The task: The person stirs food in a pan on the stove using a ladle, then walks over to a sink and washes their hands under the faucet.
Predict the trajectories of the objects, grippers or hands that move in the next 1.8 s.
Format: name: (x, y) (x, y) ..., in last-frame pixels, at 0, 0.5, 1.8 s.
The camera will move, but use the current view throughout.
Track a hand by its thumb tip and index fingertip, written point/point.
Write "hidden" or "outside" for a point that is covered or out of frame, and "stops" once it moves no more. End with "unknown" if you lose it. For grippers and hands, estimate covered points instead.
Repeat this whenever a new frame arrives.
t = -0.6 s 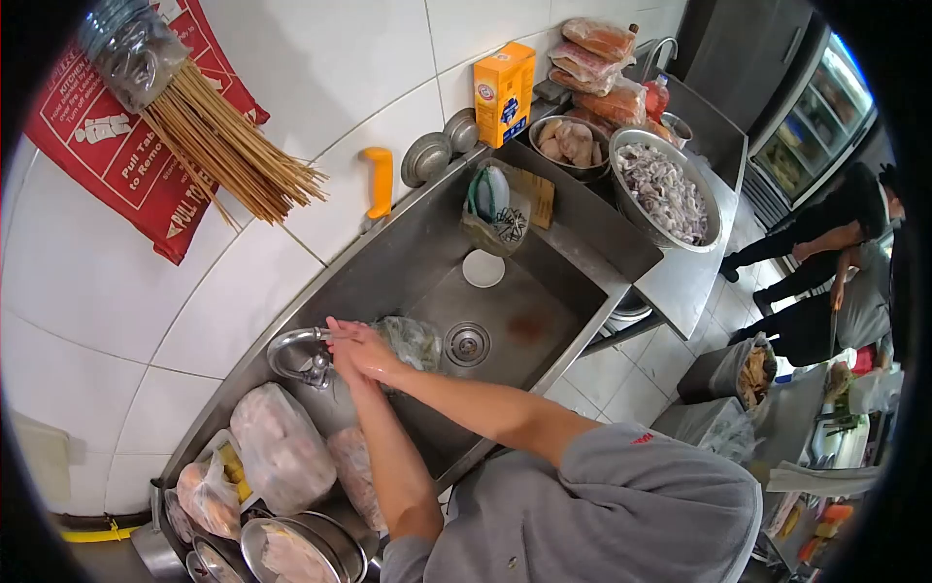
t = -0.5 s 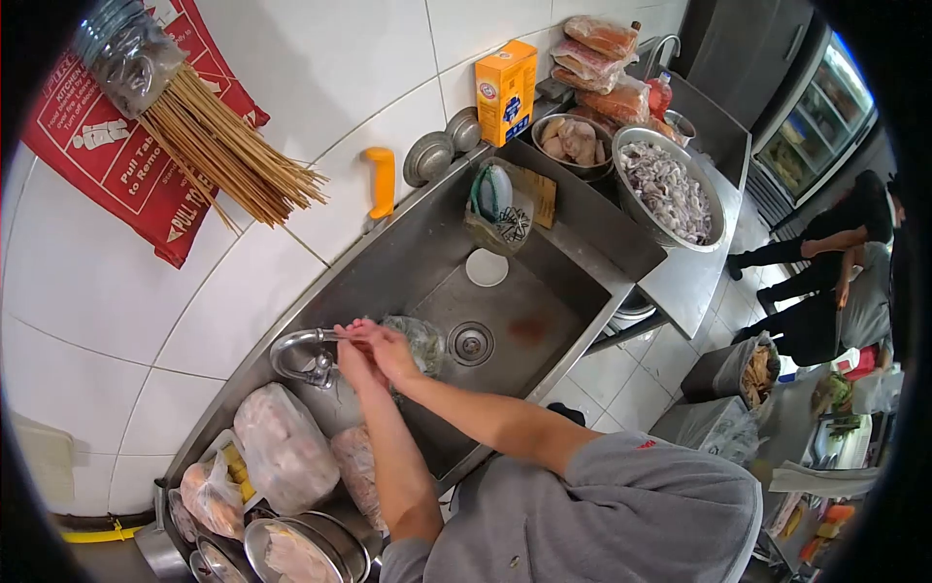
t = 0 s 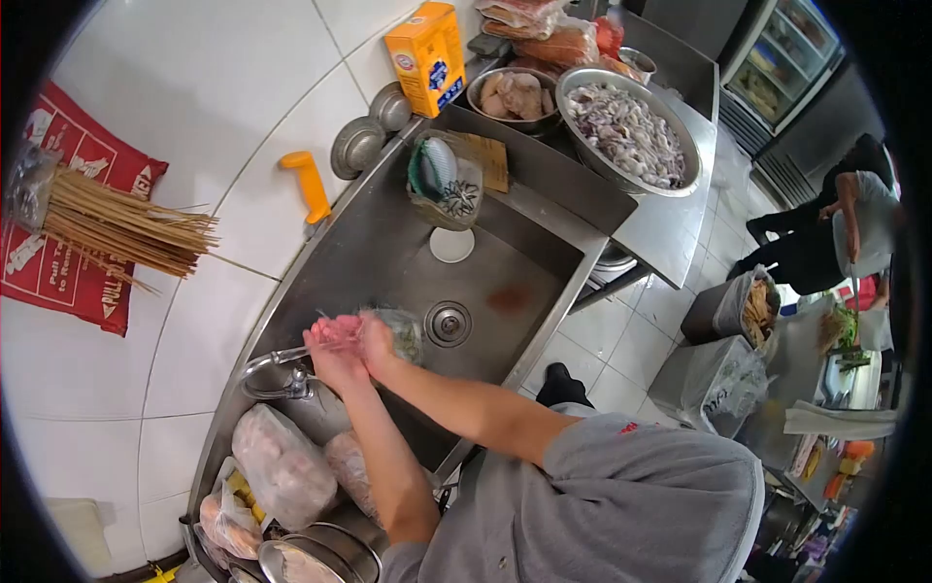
left hand: (306, 331)/(319, 321) (403, 306)/(413, 297) unknown
right hand: (358, 312)/(341, 317) (433, 295)/(422, 289) unknown

